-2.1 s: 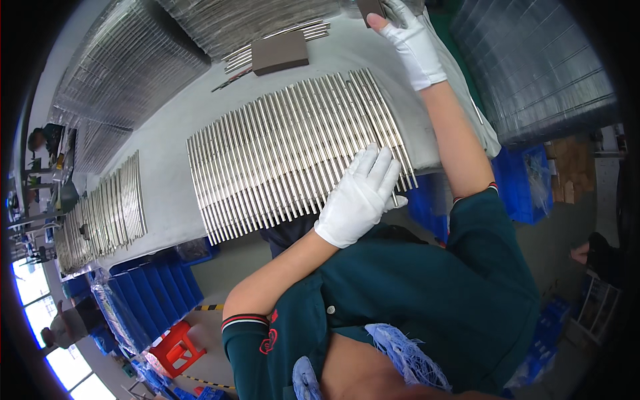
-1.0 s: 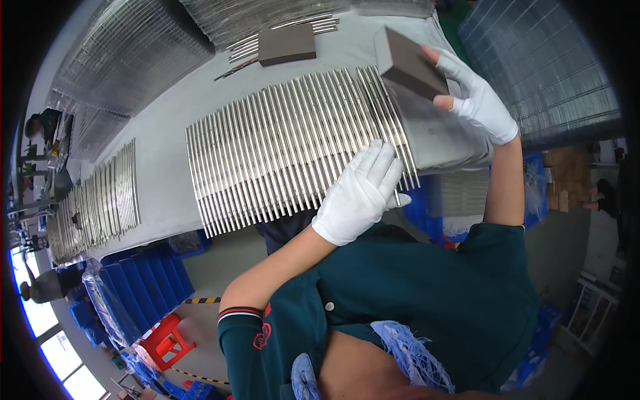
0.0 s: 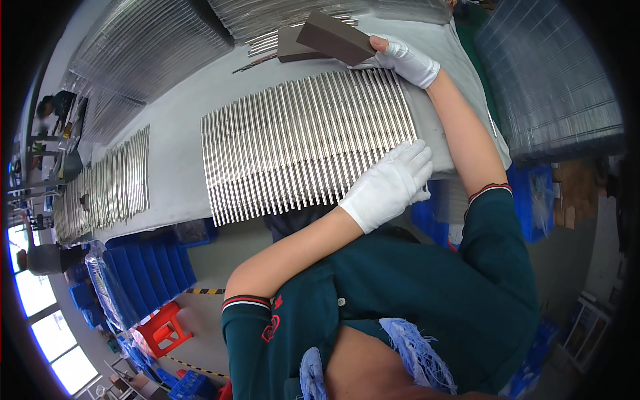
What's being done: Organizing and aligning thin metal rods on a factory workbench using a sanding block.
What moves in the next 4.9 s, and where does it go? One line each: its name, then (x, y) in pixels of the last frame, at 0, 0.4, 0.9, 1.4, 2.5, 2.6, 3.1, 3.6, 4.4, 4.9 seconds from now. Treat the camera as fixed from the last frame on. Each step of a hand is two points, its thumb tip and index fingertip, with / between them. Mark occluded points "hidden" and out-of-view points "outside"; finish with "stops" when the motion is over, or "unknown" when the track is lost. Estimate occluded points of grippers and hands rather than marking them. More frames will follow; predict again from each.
brown sanding block: (336, 38) (301, 50) (261, 58) (236, 62) (175, 106) (182, 84) (434, 8) (409, 22) (409, 7) (403, 5)
left hand: (424, 197)/(431, 160) (405, 203)/(415, 157) (389, 207)/(391, 158) (230, 257)/(216, 240) (242, 272)/(257, 257) (233, 272)/(247, 254) (144, 249)/(156, 207) (148, 177)/(172, 139) (132, 163)/(144, 142) (123, 191)/(131, 156)
right hand: (368, 39)/(346, 46) (336, 41)/(313, 48) (288, 46)/(268, 53) (261, 53)/(244, 64) (189, 99)/(191, 96) (200, 84)/(204, 75) (442, 32)/(431, 17) (419, 48)/(417, 29) (417, 17)/(426, 2) (402, 11)/(413, 0)

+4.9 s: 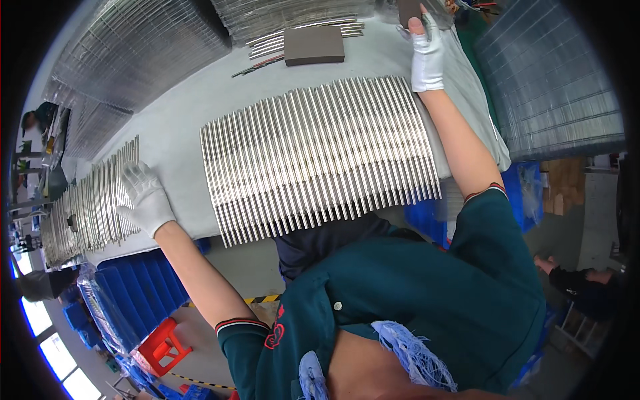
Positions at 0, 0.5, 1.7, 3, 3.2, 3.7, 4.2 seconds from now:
brown sanding block: (409, 11) (409, 10) (410, 9) outside outside (409, 3) (410, 6)
left hand: (114, 210)/(120, 172) (118, 182)/(143, 150) (137, 161)/(151, 146) (140, 159)/(155, 143) (130, 166)/(154, 145) stops

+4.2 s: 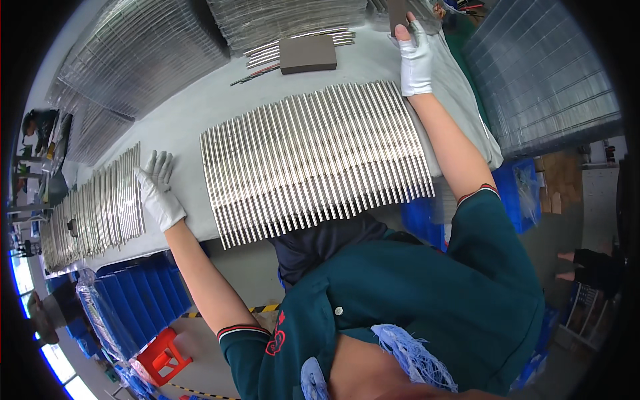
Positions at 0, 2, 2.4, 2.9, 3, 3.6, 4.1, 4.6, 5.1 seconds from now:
brown sanding block: (398, 14) (411, 21) (406, 19) (408, 13) (406, 12) (408, 4) (406, 6) (404, 12) (403, 11)
right hand: (397, 27)/(408, 15) (429, 25)/(429, 16) (407, 23)/(422, 11) (412, 24)/(423, 15) (411, 23)/(422, 14) (411, 24)/(422, 14) (409, 24)/(419, 15) (404, 24)/(419, 14) (404, 25)/(418, 14)

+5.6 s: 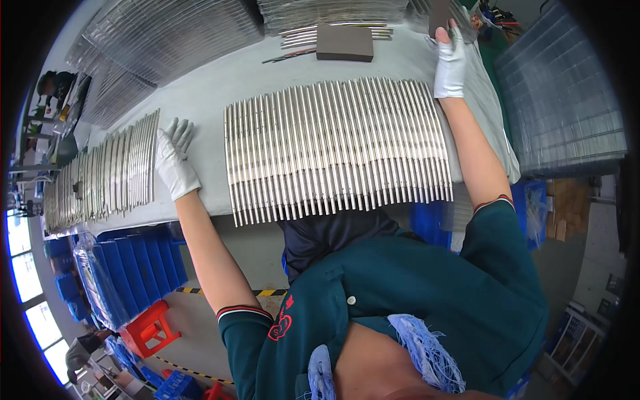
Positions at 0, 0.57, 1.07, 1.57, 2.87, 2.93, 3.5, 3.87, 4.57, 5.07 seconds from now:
brown sanding block: (440, 15) (432, 19) (430, 26) (437, 10) (427, 9) (430, 8) (436, 11) (426, 9) (443, 21) (446, 19)
row of thin metal rods: (338, 146) (338, 146) (338, 146) (335, 141) (325, 145) (328, 144) (329, 146) stops
left hand: (157, 131)/(176, 119) (158, 131)/(175, 121) (158, 131)/(175, 120) (277, 101)/(268, 82) (238, 109)/(221, 84) (258, 101)/(240, 75) (280, 106)/(268, 78) (309, 103)/(296, 73) (374, 109)/(370, 71) unknown
right hand: (440, 29)/(451, 22) (430, 30)/(444, 21) (454, 39)/(444, 17) (442, 35)/(441, 21) (430, 27)/(441, 19) (431, 27)/(442, 20) (444, 27)/(445, 24) (428, 27)/(437, 19) (449, 28)/(448, 25) (454, 29)/(447, 26)

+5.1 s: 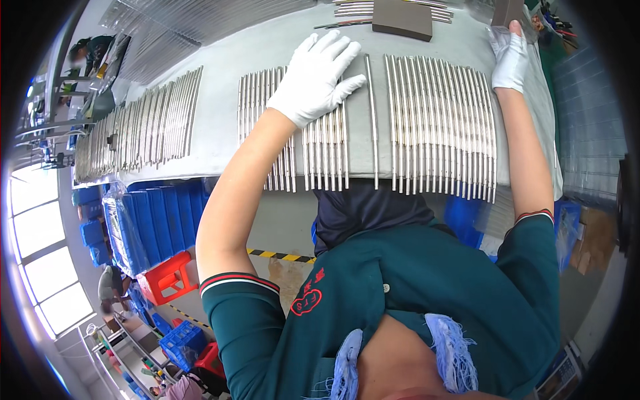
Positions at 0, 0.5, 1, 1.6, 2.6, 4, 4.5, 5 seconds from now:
brown sanding block: (507, 12) (503, 13) hidden hidden hidden (498, 19) (485, 16) (482, 16)
row of thin metal rods: (374, 125) (372, 125) (371, 124) (369, 126) (377, 122) (346, 123) stops
right hand: (515, 24)/(508, 20) (511, 22)/(507, 20) (507, 20)/(503, 15) (506, 17)/(498, 12) (521, 18)/(526, 10) (499, 16)/(509, 10) (495, 17)/(498, 6) (493, 16)/(494, 6)

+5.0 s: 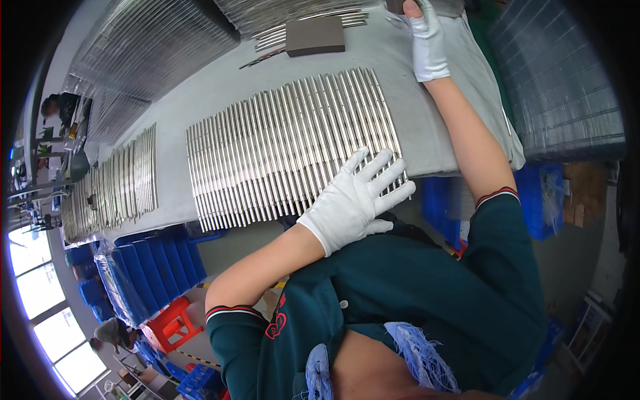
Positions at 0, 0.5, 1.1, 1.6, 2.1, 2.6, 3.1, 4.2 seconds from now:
brown sanding block: (398, 6) (396, 3) (397, 3) (396, 3) outside outside outside (317, 35)
row of thin metal rods: (296, 147) (309, 145) (309, 147) (307, 146) (297, 149) (296, 148) (312, 141) (302, 144)
left hand: (389, 227)/(411, 185) (391, 223)/(405, 170) (378, 216)/(390, 169) (305, 221)/(277, 162) (348, 236)/(338, 171) (286, 224)/(246, 170) (232, 199)/(195, 170) (151, 178)/(191, 127)
right hand: (406, 2)/outside (402, 5)/outside (402, 6)/outside (401, 8)/outside (407, 7)/outside (403, 8)/outside (409, 5)/outside (334, 70)/(343, 14)

